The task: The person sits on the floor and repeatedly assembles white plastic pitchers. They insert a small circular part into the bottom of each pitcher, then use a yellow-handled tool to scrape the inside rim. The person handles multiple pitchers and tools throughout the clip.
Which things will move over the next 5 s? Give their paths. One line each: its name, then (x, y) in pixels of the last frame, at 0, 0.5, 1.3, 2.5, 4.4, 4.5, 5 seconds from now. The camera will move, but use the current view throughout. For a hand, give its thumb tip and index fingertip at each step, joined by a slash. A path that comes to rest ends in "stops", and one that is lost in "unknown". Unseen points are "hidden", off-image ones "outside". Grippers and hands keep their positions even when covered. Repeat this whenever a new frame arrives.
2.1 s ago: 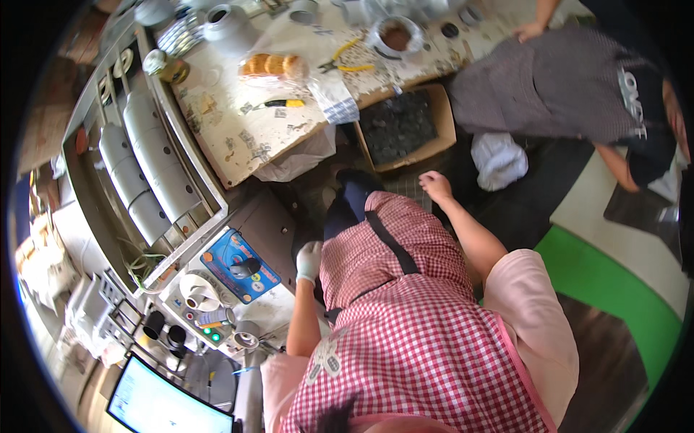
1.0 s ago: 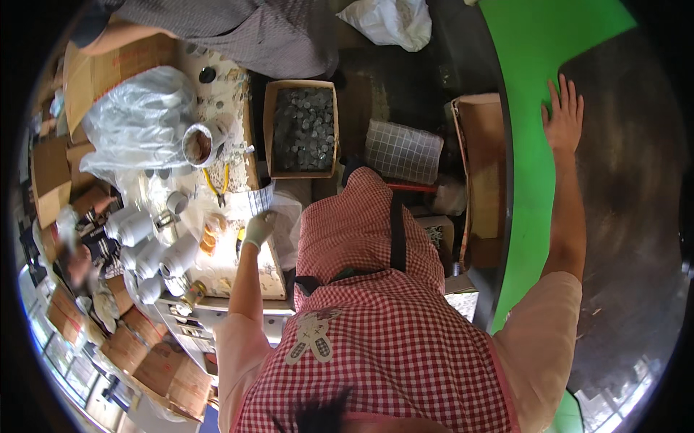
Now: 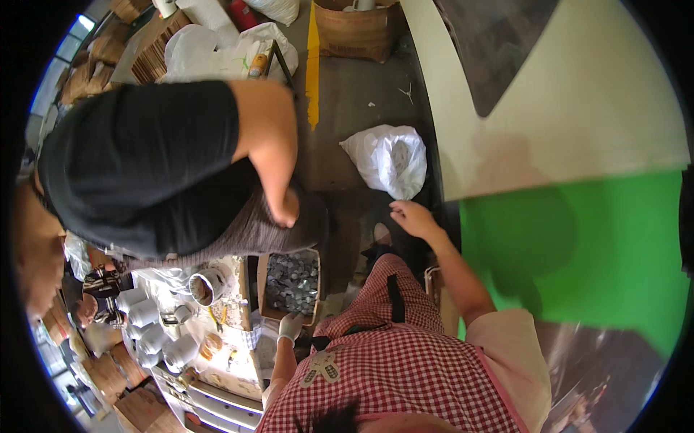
plastic-lined pitcher with brown contents: (207, 286) (207, 286) hidden (203, 289) (212, 154) (211, 147) (210, 148)
large translucent plastic bag: (201, 52) (201, 52) (201, 52) (201, 52) (201, 52) (201, 52) (161, 83)
left hand: (301, 314)/(300, 314) (331, 302)/(334, 302) (329, 253)/(334, 256) (226, 294)/(230, 293) (223, 192)/(226, 189) (229, 186)/(230, 183) (244, 183)/(239, 182)
right hand: (393, 215)/(394, 205) (390, 123)/(389, 123) (192, 57)/(188, 61) (229, 123)/(230, 126) (333, 2)/(330, 5) (324, 1)/(327, 5) (206, 104)/(174, 107)

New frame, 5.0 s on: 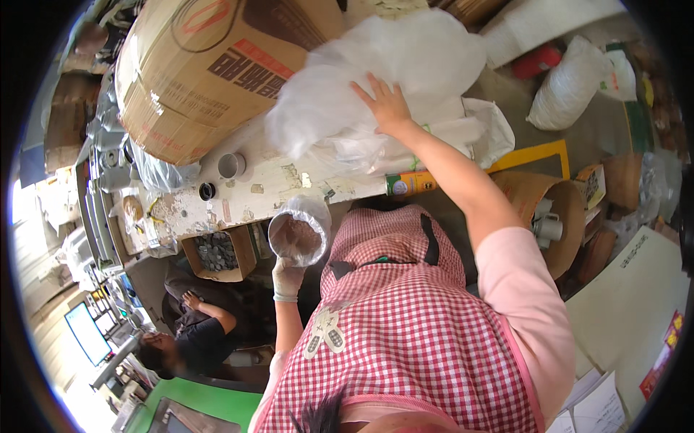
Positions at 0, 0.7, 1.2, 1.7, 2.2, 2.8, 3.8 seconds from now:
plastic-lined pitcher with brown contents: (299, 231) (290, 221) (364, 186) (520, 155) (574, 137) (607, 122) (628, 97)
large translucent plastic bag: (374, 81) (575, 33) (558, 224) (580, 255) (601, 226) (620, 201) (640, 132)
left hand: (287, 262)/(290, 240) (276, 248)/(274, 219) (337, 201)/(347, 176) (508, 165)/(511, 155) (569, 130)/(568, 130) (602, 113)/(603, 115) (626, 94)/(626, 94)
right hand: (376, 132)/(357, 84) (613, 62)/(611, 52) (579, 256)/(575, 252) (587, 281)/(582, 275) (605, 253)/(601, 249) (623, 221)/(618, 215) (645, 146)/(643, 145)

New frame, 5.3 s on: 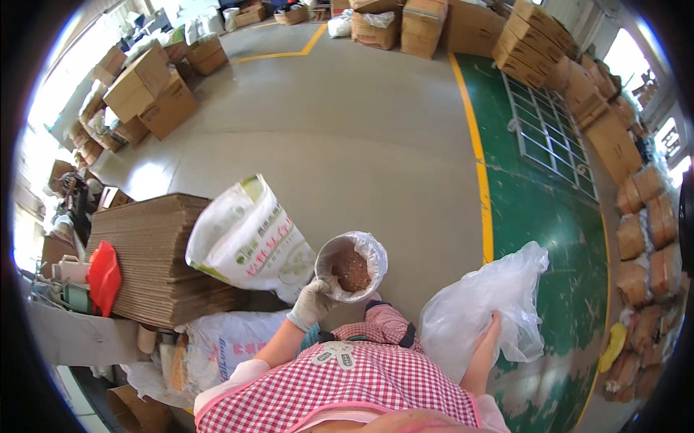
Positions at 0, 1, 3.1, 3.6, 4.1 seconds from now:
plastic-lined pitcher with brown contents: (351, 265) (306, 70) (227, 56) (229, 68) (192, 79)
large translucent plastic bag: (486, 309) (395, 77) hidden hidden hidden
left hand: (324, 287)/(334, 275) (296, 79)/(299, 77) (238, 53)/(236, 53) (242, 60)/(238, 66) (205, 71)/(202, 75)
right hand: (493, 310)/(488, 305) (400, 74)/(402, 81) unknown

